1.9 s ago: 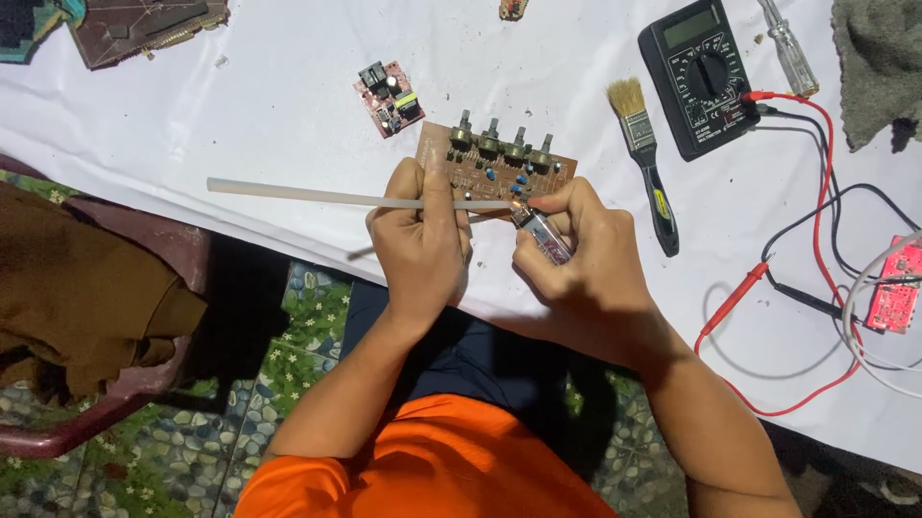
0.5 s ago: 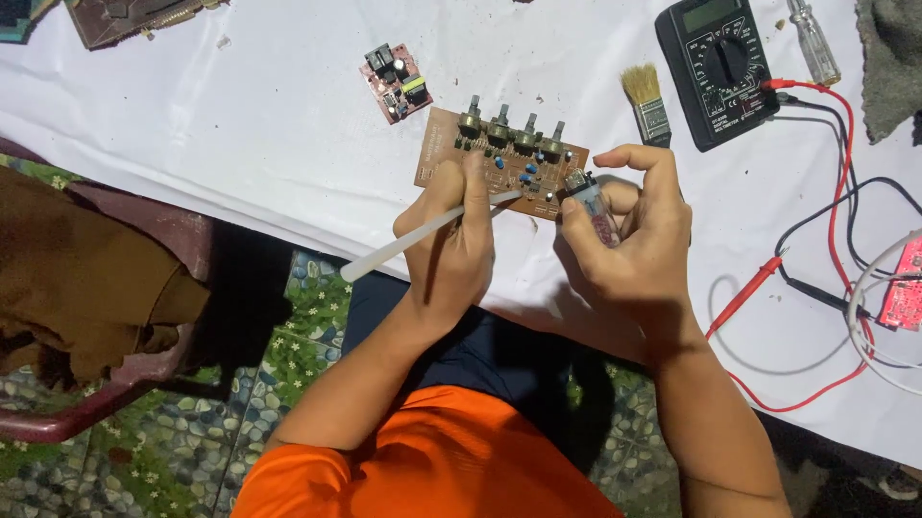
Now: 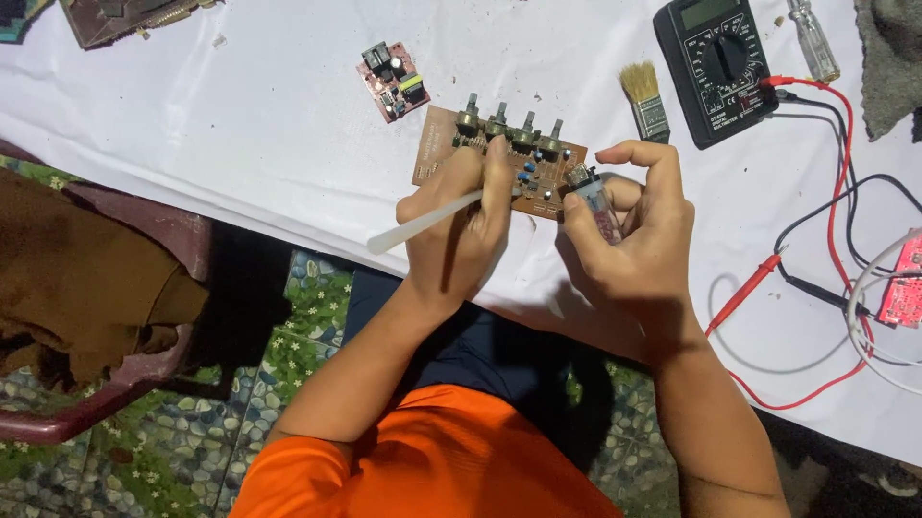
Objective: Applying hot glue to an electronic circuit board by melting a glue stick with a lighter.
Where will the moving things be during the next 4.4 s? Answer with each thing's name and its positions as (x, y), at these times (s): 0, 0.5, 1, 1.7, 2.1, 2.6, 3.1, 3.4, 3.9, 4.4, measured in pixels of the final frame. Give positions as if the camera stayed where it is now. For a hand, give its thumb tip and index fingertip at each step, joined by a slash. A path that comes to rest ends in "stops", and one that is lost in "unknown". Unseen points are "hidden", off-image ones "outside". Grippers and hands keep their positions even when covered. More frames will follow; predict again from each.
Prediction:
long translucent glue stick: (439, 214) (462, 203) (464, 221) (399, 158) (351, 181) (239, 219) (185, 211) (154, 169) (181, 179) (159, 210)
purple disposable lighter: (596, 206) (599, 203) (598, 202) (578, 202) (570, 199) (570, 198) (572, 197) (573, 197) (535, 258) hidden
left hand: (500, 143)/(485, 207) (512, 136)/(498, 209) (501, 136)/(494, 208) (466, 125)/(473, 191) (448, 129)/(463, 190) (355, 132)/(382, 208) (192, 110)/(263, 184) (105, 39)/(213, 139) (280, 78)/(324, 177) (261, 123)/(294, 209)
right hand: (578, 200)/(600, 157) (579, 197)/(601, 157) (582, 194)/(603, 159) (555, 196)/(572, 156) (549, 196)/(564, 173) (548, 196)/(567, 173) (548, 193)/(569, 170) (549, 195)/(568, 170) (521, 265)/(504, 233) (910, 112)/(844, 74)

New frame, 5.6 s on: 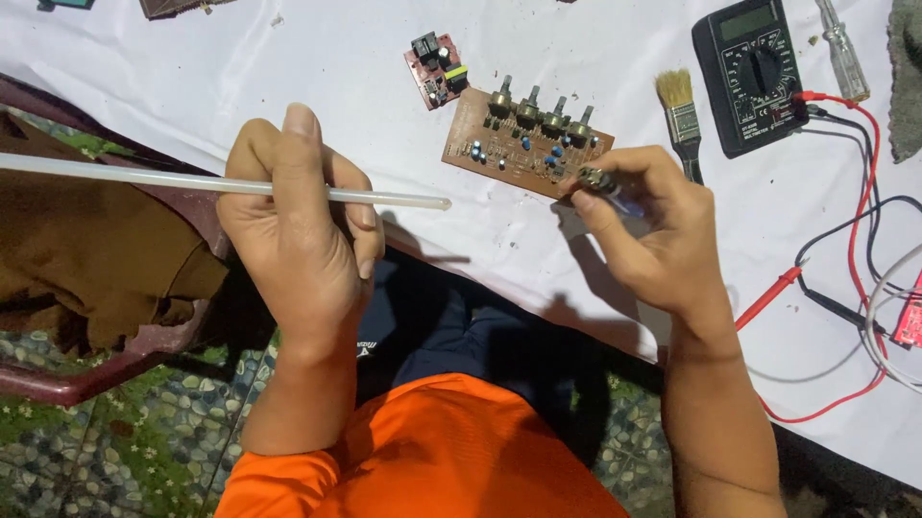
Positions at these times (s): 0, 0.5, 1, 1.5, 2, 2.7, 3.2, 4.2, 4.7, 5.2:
long translucent glue stick: (223, 184) (257, 180) (332, 122) (290, 162) (289, 161) (381, 151) (321, 156) (302, 164) stops
purple disposable lighter: (612, 191) (672, 167) (535, 248) (653, 182) (775, 115) (632, 176) (581, 188) (567, 205) (593, 209) (570, 216)
left hand: (295, 117)/(314, 198) (365, 135)/(361, 210) (458, 84)/(446, 164) (393, 118)/(388, 193) (406, 127)/(408, 191) (487, 116)/(487, 185) (431, 109)/(440, 178) (416, 119)/(421, 187) stops
right hand: (581, 197)/(593, 175) (641, 158)/(664, 142) (506, 255)/(490, 230) outside (741, 110)/(755, 104) (604, 168)/(607, 133) (563, 189)/(561, 156) (554, 198)/(541, 167) (579, 207)/(558, 168) (557, 214)/(540, 178)

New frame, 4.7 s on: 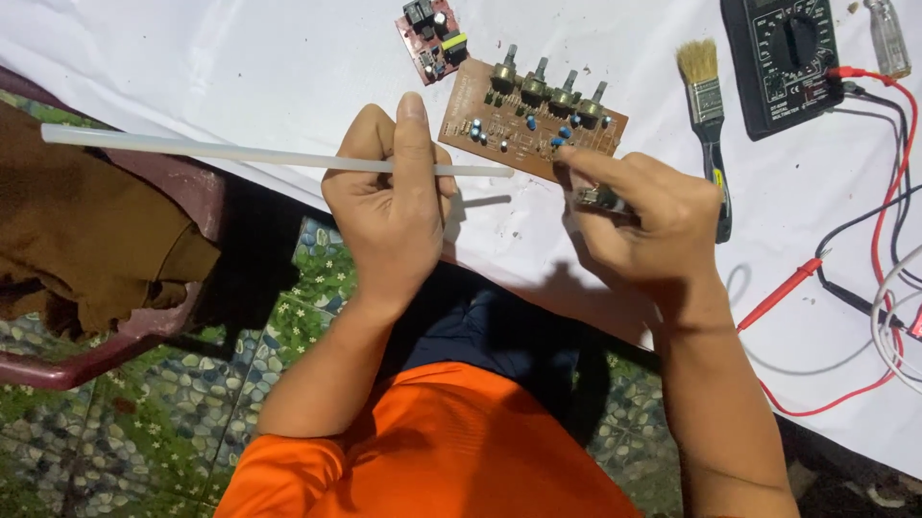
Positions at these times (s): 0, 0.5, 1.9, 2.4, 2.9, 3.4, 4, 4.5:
long translucent glue stick: (285, 158) (280, 159) (339, 121) (437, 126) (448, 124) (429, 122) (374, 141) (416, 133)
purple disposable lighter: (605, 200) (580, 206) (658, 171) (637, 172) (640, 172) (660, 145) (620, 186) (616, 188)
left hand: (414, 109)/(414, 185) (410, 110)/(412, 184) (471, 77)/(477, 162) (567, 86)/(530, 154) (571, 88)/(546, 128) (517, 74)/(512, 137) (453, 85)/(467, 140) (492, 82)/(499, 142)
right hand: (589, 196)/(569, 155) (566, 203)/(548, 164) (606, 159)/(606, 137) (599, 158)/(596, 134) (593, 158)/(599, 139) (639, 148)/(637, 101) (601, 179)/(587, 148) (601, 186)/(600, 158)

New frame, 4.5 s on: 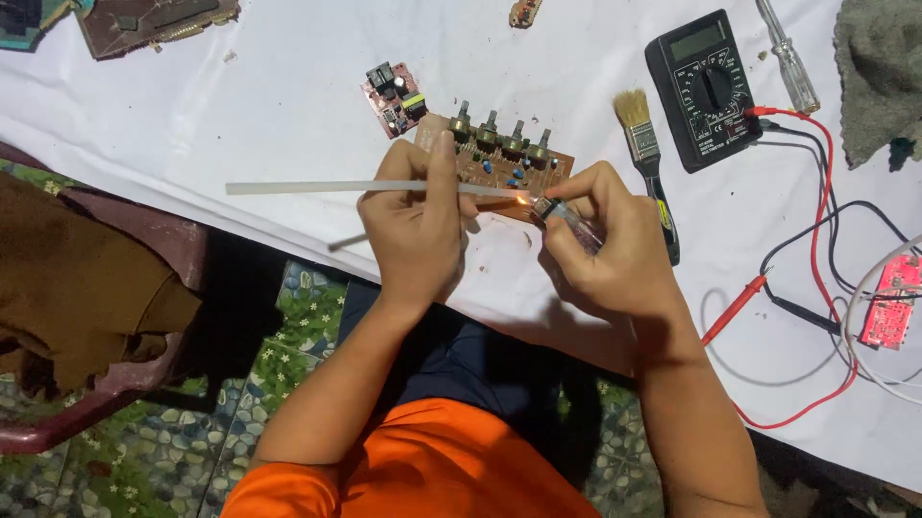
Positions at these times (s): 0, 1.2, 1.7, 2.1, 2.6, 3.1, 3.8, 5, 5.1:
long translucent glue stick: (377, 186) (372, 182) (370, 180) (371, 180) (376, 196) (379, 201) (386, 212) (438, 249) (438, 250)
purple disposable lighter: (568, 223) (570, 223) (567, 223) (567, 224) (596, 206) (610, 193) (610, 192) (572, 207) (573, 207)
left hand: (442, 139)/(454, 189) (439, 139)/(452, 186) (437, 140)/(451, 184) (437, 138)/(451, 183) (449, 145)/(459, 188) (455, 145)/(464, 192) (462, 163)/(457, 153) (531, 177)/(495, 219) (527, 179)/(512, 197)
right hand: (554, 222)/(551, 197) (557, 219)/(554, 195) (555, 221)/(552, 197) (557, 221)/(552, 197) (588, 202)/(587, 166) (604, 190)/(612, 148) (601, 181)/(616, 154) (560, 206)/(553, 151) (561, 205)/(553, 151)

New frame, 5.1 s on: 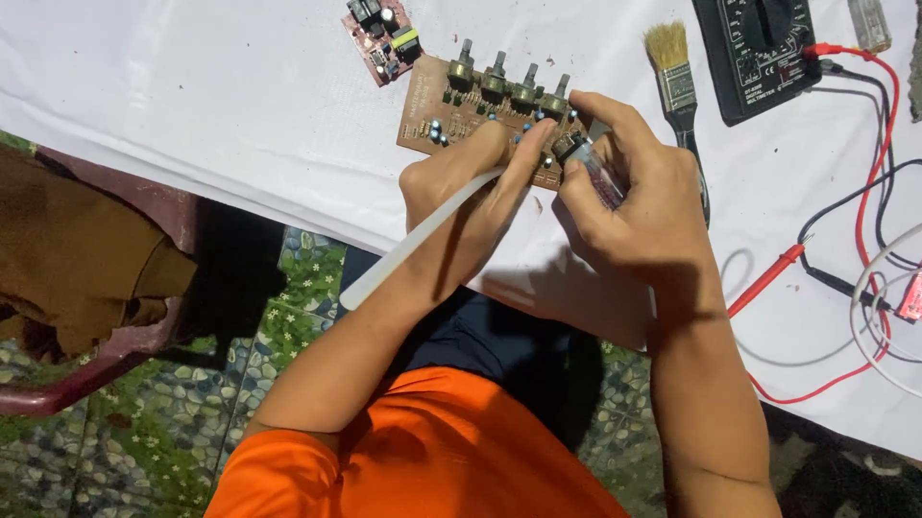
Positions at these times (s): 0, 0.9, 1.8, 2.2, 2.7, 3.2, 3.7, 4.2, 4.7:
long translucent glue stick: (435, 220) (407, 201) (332, 201) (354, 210) (403, 234) (449, 247) (463, 252) (440, 252) (408, 254)
purple disposable lighter: (591, 168) (572, 170) (567, 160) stops
left hand: (539, 136)/(521, 157) (513, 115)/(476, 188) (445, 94)/(449, 162) (482, 110)/(453, 190) (491, 109)/(484, 182) (506, 113)/(488, 189) (521, 124)/(500, 186) (500, 116)/(481, 189) (486, 115)/(481, 187)
right hand: (577, 166)/(570, 101) (543, 177)/(567, 106) (534, 177)/(568, 113) (537, 179)/(568, 112) (534, 179)/(567, 114) (537, 177)/(569, 112) (537, 176)/(569, 114) (535, 176)/(567, 114) (528, 178)/(561, 118)

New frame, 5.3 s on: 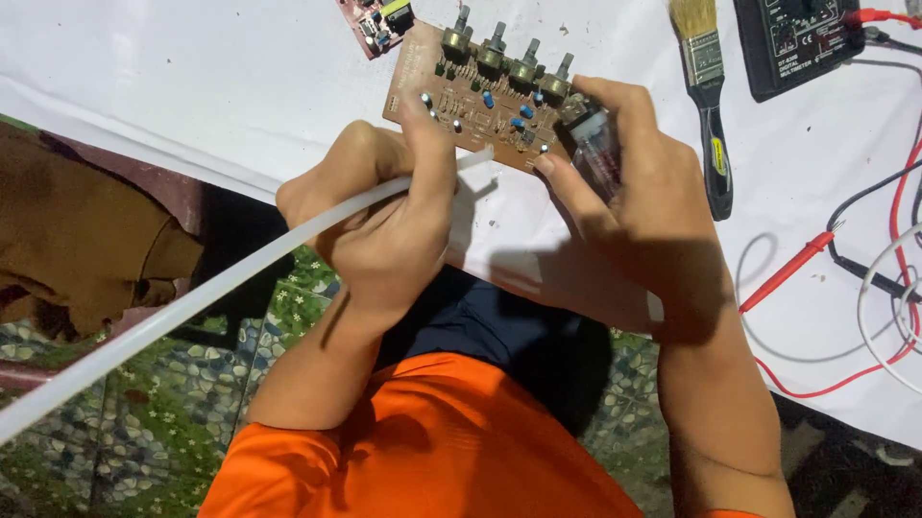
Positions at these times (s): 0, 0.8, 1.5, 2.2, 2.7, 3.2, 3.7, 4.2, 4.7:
long translucent glue stick: (259, 259) (226, 268) (229, 255) (256, 239) (261, 206) (258, 205) (230, 192) (150, 204) (86, 243)
purple disposable lighter: (594, 145) (563, 183) (541, 195) (545, 191) (545, 194) (554, 186) (580, 180) (746, 138) hidden
left hand: (413, 98)/(405, 199) (410, 114)/(398, 216) (417, 107)/(404, 209) (437, 120)/(413, 218) (430, 113)/(411, 200) (440, 106)/(419, 201) (446, 85)/(436, 137) (333, 93)/(350, 167) (213, 140)/(235, 210)
right hand: (548, 162)/(581, 90) (556, 187)/(543, 138) (533, 203)/(533, 147) (545, 207)/(533, 148) (541, 208)/(534, 152) (552, 201)/(531, 151) (517, 188)/(535, 123) (655, 109)/(672, 132) (908, 91)/(865, 133)

